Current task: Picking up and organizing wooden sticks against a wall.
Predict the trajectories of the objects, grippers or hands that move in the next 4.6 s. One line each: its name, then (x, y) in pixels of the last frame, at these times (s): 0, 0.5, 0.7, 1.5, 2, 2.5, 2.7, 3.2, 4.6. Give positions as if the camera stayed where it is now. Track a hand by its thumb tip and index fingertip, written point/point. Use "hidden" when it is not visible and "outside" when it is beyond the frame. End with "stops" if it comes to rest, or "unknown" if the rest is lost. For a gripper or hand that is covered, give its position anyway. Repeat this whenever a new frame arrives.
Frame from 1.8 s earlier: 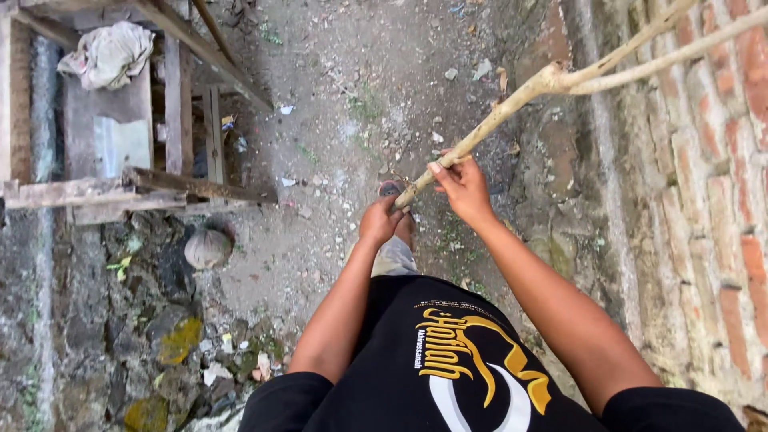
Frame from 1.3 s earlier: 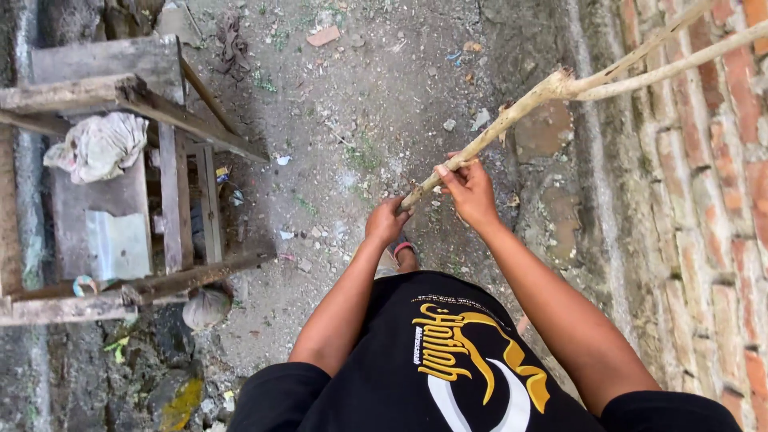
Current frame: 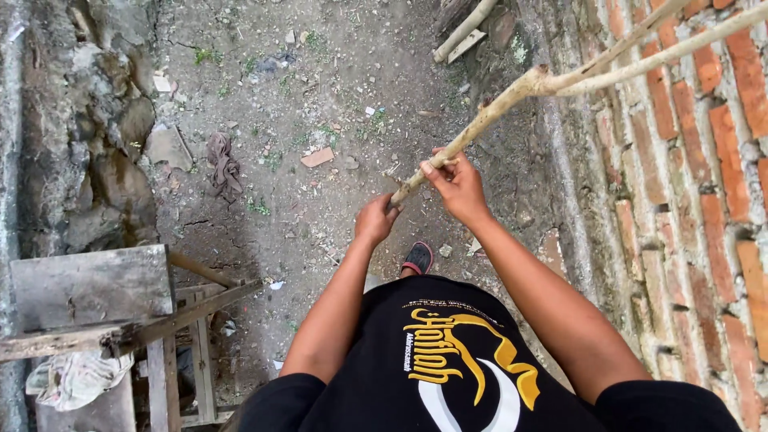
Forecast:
pale forked branch: (536, 82) outside outside outside outside outside outside outside outside
left hand: (401, 208)/(393, 195) (394, 117)/(388, 104) (380, 75)/(374, 63) outside outside outside outside outside outside
right hand: (426, 168)/(432, 153) (418, 57)/(426, 45) (403, 4)/outside outside outside outside outside outside outside

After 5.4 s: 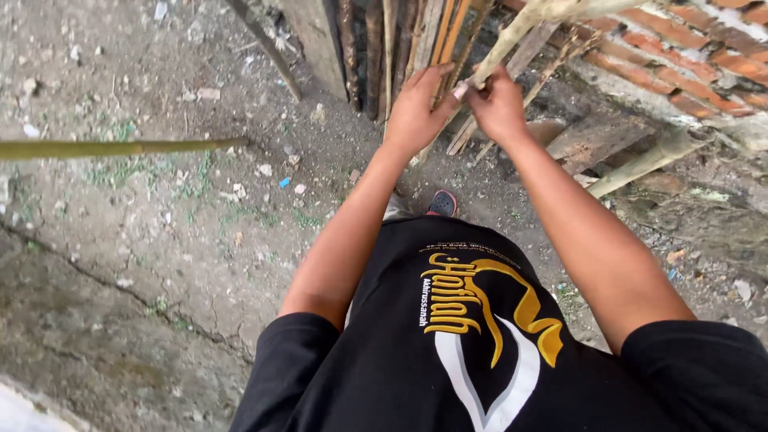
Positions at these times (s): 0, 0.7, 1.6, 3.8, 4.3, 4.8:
pale forked branch: (538, 11) (482, 17) outside (478, 3) (480, 4) outside
orange-brown wooden slat: (456, 30) (456, 30) hidden hidden hidden (627, 5)
left hand: (454, 95)/(449, 64) (460, 41)/(452, 36) (446, 18)/outside outside outside outside
right hand: (467, 89)/(476, 68) (445, 72)/(463, 47) (461, 13)/(467, 1) unknown

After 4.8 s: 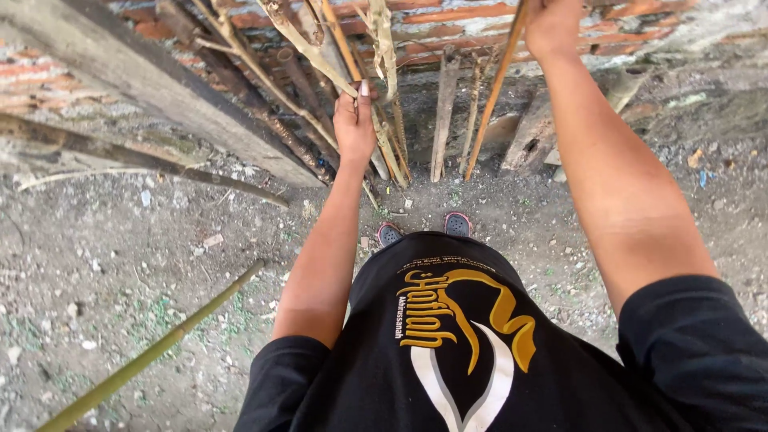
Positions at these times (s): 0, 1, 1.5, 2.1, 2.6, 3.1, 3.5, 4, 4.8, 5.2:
pale forked branch: (376, 103) (332, 138) (327, 142) (360, 127) (374, 101) (373, 65) (373, 70) (371, 74) (361, 66) (361, 66)
orange-brown wooden slat: (510, 48) (493, 87) stops
thin yellow-orange stick: (340, 38) (352, 79) (348, 75) (403, 67) (481, 67) (506, 66) (498, 60) (500, 58) (495, 51) (504, 36)
left hand: (363, 90)/(365, 84) (314, 138)/(316, 137) (307, 141)/(308, 138) (343, 122)/(344, 121) (365, 88)/(365, 87) (367, 66)/(363, 50) (372, 69)/(344, 46) (378, 79)/(348, 52) (401, 110)/(370, 81) (418, 154)/(401, 125)
right hand: outside/(538, 0) (349, 37)/(352, 18) (342, 30)/(342, 23) (408, 27)/(404, 31) (504, 11)/(495, 21) (514, 28)/(519, 29) (518, 17)/(528, 24) (515, 11)/(521, 20) (480, 62)/(492, 53) (436, 140)/(453, 126)

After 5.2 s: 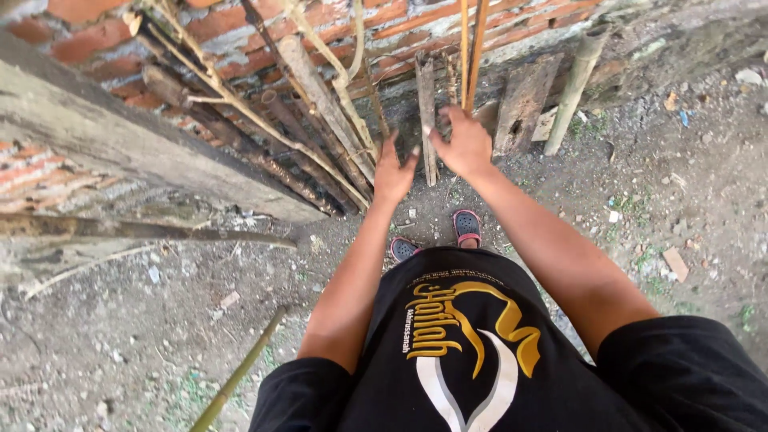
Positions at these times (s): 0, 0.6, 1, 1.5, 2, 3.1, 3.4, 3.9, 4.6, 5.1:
left hand: (416, 149)/(393, 127) (462, 167)/(451, 148) (536, 160)/(526, 139) (644, 164)/(640, 141) (751, 172)/(746, 150) outside outside outside outside outside
right hand: (431, 131)/(444, 114) (483, 147)/(500, 133) (562, 147)/(578, 133) (694, 155)/(715, 145) outside outside outside outside outside outside

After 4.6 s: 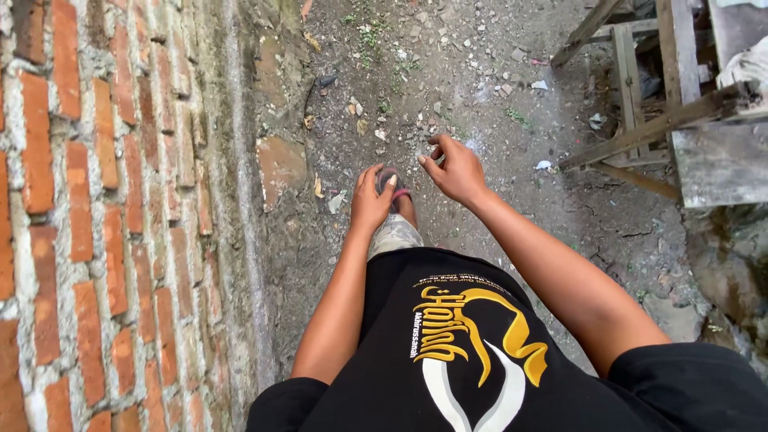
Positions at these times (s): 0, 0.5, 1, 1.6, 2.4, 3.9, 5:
left hand: (393, 180)/(379, 165) (370, 46)/(359, 33) outside outside outside outside outside
right hand: (421, 159)/(432, 143) (389, 11)/outside outside outside outside outside outside

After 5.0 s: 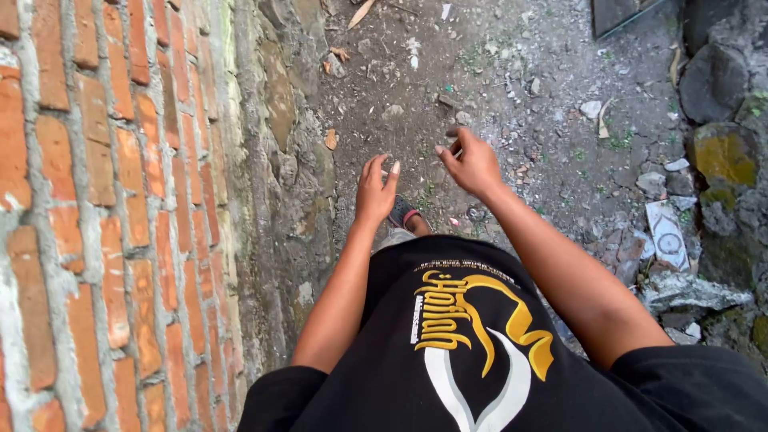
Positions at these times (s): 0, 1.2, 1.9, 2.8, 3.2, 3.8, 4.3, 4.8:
left hand: (396, 169)/(384, 155) outside outside outside outside outside outside outside
right hand: (438, 151)/(450, 136) outside outside outside outside outside outside outside

